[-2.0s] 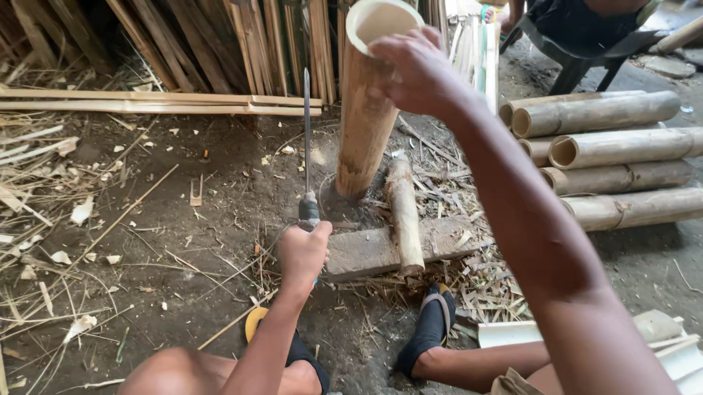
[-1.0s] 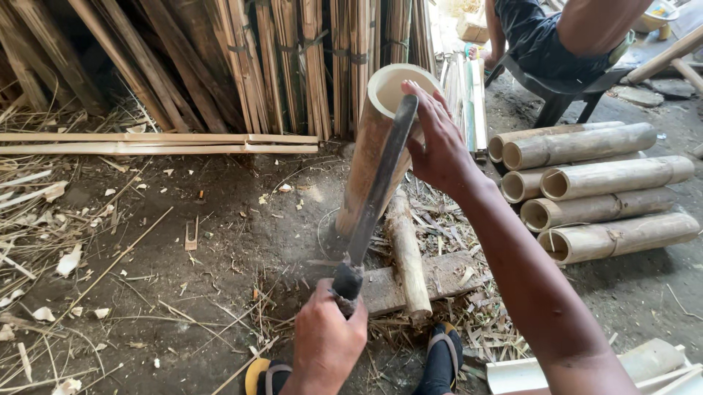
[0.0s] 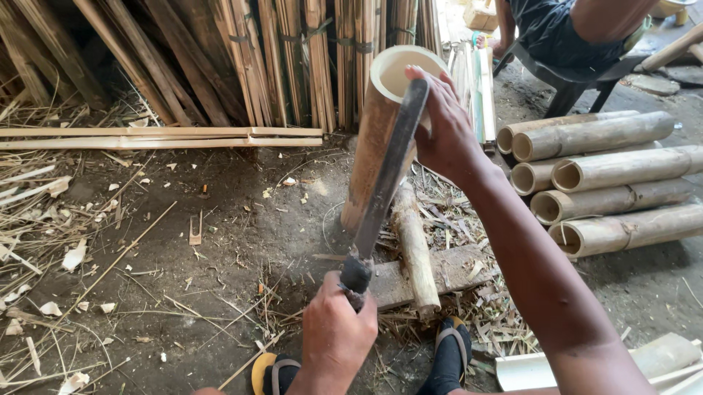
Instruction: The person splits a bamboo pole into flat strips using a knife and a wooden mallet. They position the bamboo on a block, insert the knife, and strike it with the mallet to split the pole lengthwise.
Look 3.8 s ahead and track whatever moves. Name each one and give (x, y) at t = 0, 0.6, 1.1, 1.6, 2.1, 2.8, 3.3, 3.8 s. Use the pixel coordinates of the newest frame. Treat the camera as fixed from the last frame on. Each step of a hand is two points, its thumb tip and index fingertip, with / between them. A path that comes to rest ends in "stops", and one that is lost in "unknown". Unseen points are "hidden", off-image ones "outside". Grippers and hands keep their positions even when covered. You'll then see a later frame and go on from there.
long knife with dark handle: (379, 197) (365, 196) (354, 201) (359, 199) (349, 199) (337, 216) (332, 239) (327, 252)
wooden club mallet: (414, 250) (407, 238) (452, 198) (496, 111) (600, 120) (551, 143) (357, 172) (348, 201)
bamboo pole section: (384, 137) (382, 141) (370, 141) (375, 142) (385, 138) (383, 140) (386, 121) (394, 115)
left hand: (366, 289)/(353, 286) (372, 282)/(361, 290) (364, 283)/(357, 289) (366, 275)/(359, 286) (346, 268)/(340, 277) (328, 276)/(319, 282) (328, 282)/(321, 288) (328, 282)/(315, 286)
right hand: (413, 120)/(414, 68) (397, 257)/(418, 239) (419, 275)/(446, 240) (470, 153)/(507, 86) (525, 102)/(627, 33) (469, 148)/(523, 76) (392, 252)/(414, 191) (387, 259)/(396, 213)

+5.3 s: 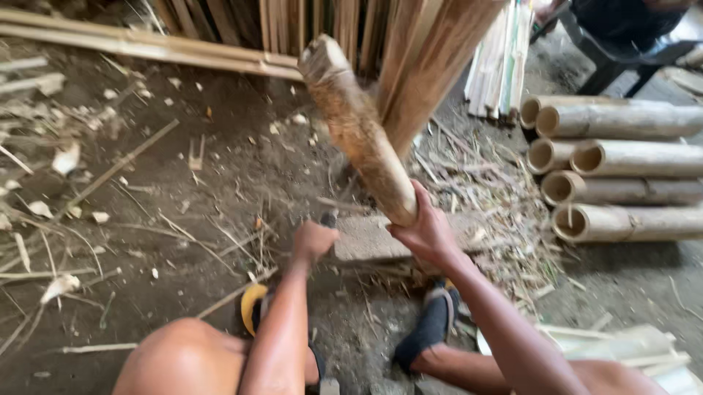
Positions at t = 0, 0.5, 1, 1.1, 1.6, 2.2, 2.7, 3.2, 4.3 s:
long knife with dark handle: (331, 217) (327, 229) (327, 221) (327, 221) (333, 197) (320, 206) (350, 197) (336, 191) (318, 172)
wooden club mallet: (362, 137) (371, 205) (395, 216) (396, 216) (412, 213) (439, 195) stops
bamboo pole section: (428, 71) (433, 76) (427, 76) (427, 76) (423, 82) (415, 86) (453, 122) (501, 135) hidden
narrow bamboo strip: hidden hidden (287, 65) (254, 110) stops
left hand: (333, 235)/(325, 238) (325, 245)/(314, 246) (333, 255)/(328, 259) (332, 254)/(328, 258) (330, 237)/(325, 242) (322, 240)/(319, 248) (343, 225)/(331, 225) (321, 220)/(312, 220) (330, 218)/(328, 231)
right hand: (389, 227)/(416, 176) (403, 257)/(409, 215) (439, 267)/(441, 227) (440, 267)/(442, 228) (458, 260)/(452, 231) (448, 55)/(470, 44) (467, 102)/(499, 111) (525, 122)/(552, 140) unknown

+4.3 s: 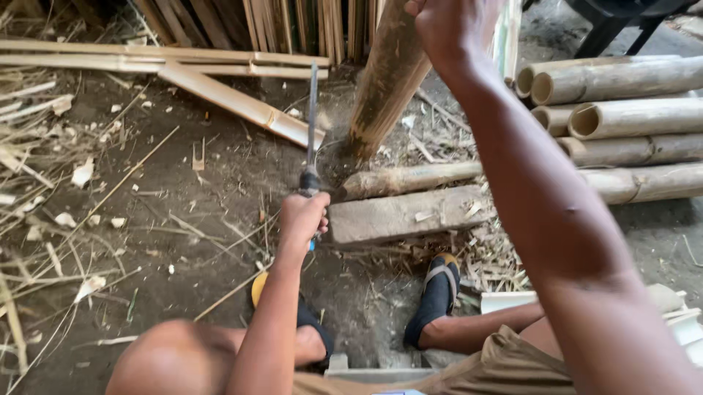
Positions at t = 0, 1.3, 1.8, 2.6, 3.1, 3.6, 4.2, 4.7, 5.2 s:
long knife with dark handle: (311, 154) (408, 81) (417, 90) (422, 90) (389, 96) (372, 98) (398, 77) (389, 80) (370, 104)
wooden club mallet: (412, 179) (412, 179) (412, 179) (412, 179) (414, 180) (408, 190) (468, 204) outside (467, 4)
bamboo pole section: hidden (407, 51) (411, 42) (414, 51) (394, 55) (388, 55) (400, 36) (406, 34) (392, 52)
left hand: (326, 197)/(325, 210) (384, 174)/(377, 176) (409, 176)/(406, 182) (405, 181)/(402, 180) (391, 177)/(381, 184) (379, 174)/(369, 183) (393, 153)/(387, 164) (387, 155)/(378, 166) (370, 157)/(362, 167)

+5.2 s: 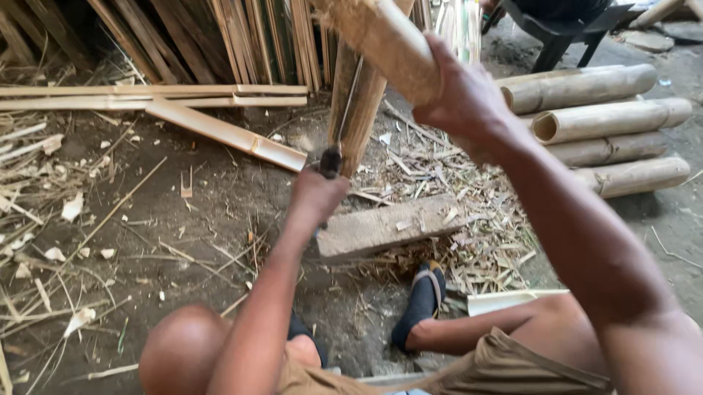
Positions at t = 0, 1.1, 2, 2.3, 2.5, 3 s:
long knife with dark handle: (339, 137) (329, 190) (318, 219) (316, 221) (320, 224) (316, 231)
wooden club mallet: (401, 55) (426, 76) (340, 159) (363, 124) (357, 161) (346, 192)
bamboo pole section: (359, 93) (366, 93) (393, 84) (400, 83) (389, 93) (386, 101)
left hand: (344, 183)/(338, 192) (325, 229)/(318, 234) (317, 244)/(307, 245) (317, 243)/(312, 248) (321, 243)/(307, 247) (318, 248)/(307, 253)
right hand: (424, 116)/(430, 35) (393, 176)/(399, 130) (373, 214)/(376, 168) (380, 208)/(404, 159) (384, 226)/(395, 180) (380, 250)/(391, 206)

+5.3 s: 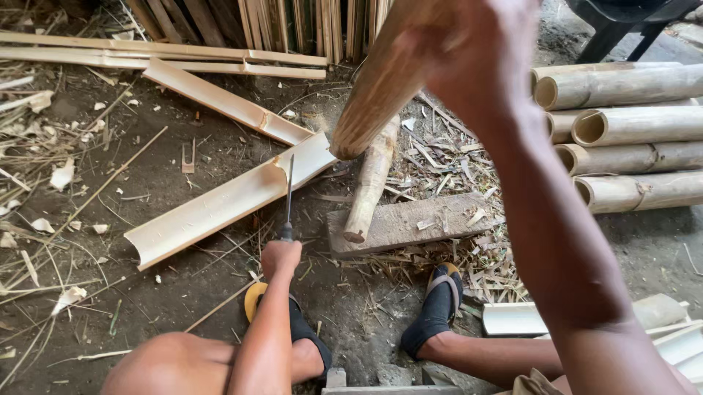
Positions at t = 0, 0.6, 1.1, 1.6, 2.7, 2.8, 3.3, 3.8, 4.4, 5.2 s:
long knife with dark handle: (288, 214) (274, 192) (317, 98) (390, 118) (398, 130) (401, 133) (380, 116) (367, 135) (367, 96) (321, 156)
wooden club mallet: (371, 178) (371, 178) (371, 178) (371, 178) (368, 153) (365, 155) (463, 100) outside (451, 1) (474, 22)
bamboo pole section: (379, 77) (344, 62) (363, 58) (351, 54) (376, 45) (377, 47) (357, 58) (353, 64) (358, 24) (389, 54)
left hand: (294, 246)/(289, 253) (290, 223)/(286, 232) (329, 206)/(326, 217) (378, 214)/(365, 214) (388, 212)/(378, 207) (392, 208)/(384, 200) (380, 204)/(372, 204) (367, 192)/(358, 189) (363, 165)/(360, 173) (312, 196)/(296, 196)
right hand: (405, 26)/(420, 2) (372, 7)/outside (415, 17)/outside (406, 9)/outside (331, 190)/(333, 194) (325, 193)/(325, 199) (429, 181)/(440, 165) (491, 113)/(500, 39) (456, 92)/(472, 54) (413, 128)/(438, 79)

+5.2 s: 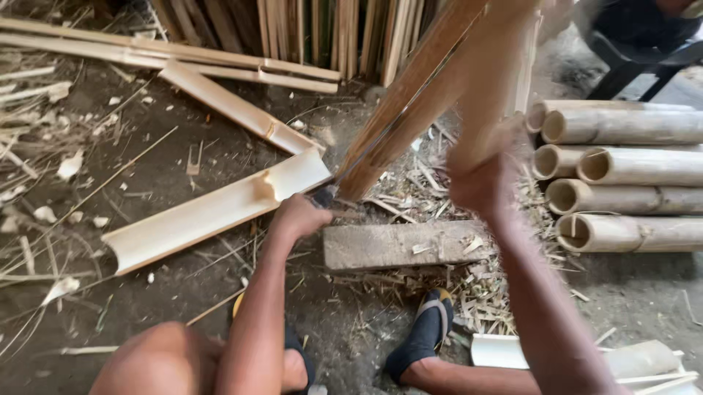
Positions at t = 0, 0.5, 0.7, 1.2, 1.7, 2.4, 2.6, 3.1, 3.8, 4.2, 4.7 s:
long knife with dark handle: (335, 183) (321, 183) (326, 187) (317, 208) (312, 233) (286, 228) (286, 228) (286, 228) (286, 228) hidden hidden
wooden club mallet: (489, 82) (552, 103) (544, 103) (470, 140) (366, 221) (336, 215) (326, 215) stops
bamboo pole section: (409, 99) (405, 96) (409, 101) (392, 131) (410, 121) (410, 121) (410, 121) (407, 121) (451, 136) (629, 318) outside
narrow bamboo strip: (239, 108) (239, 108) (239, 108) (239, 108) (239, 108) (239, 108) (239, 108) (243, 107) (372, 87) (688, 300) outside
left hand: (320, 220)/(305, 218) (301, 225)/(289, 231) (307, 227)/(294, 226) (309, 234)/(296, 233) (289, 266)/(283, 264) (267, 227)/(264, 225) (271, 179)/(266, 170) (290, 136)/(261, 149) (370, 190)/(361, 172) (514, 337)/(529, 320) outside
right hand: (425, 168)/(452, 127) (506, 162)/(515, 141) (414, 201)/(432, 179) (420, 227)/(442, 204) (379, 283)/(391, 267) (337, 259)/(346, 272) (354, 214)/(358, 221) (377, 158)/(399, 155) (436, 189)/(433, 189) (519, 358)/(525, 356) outside

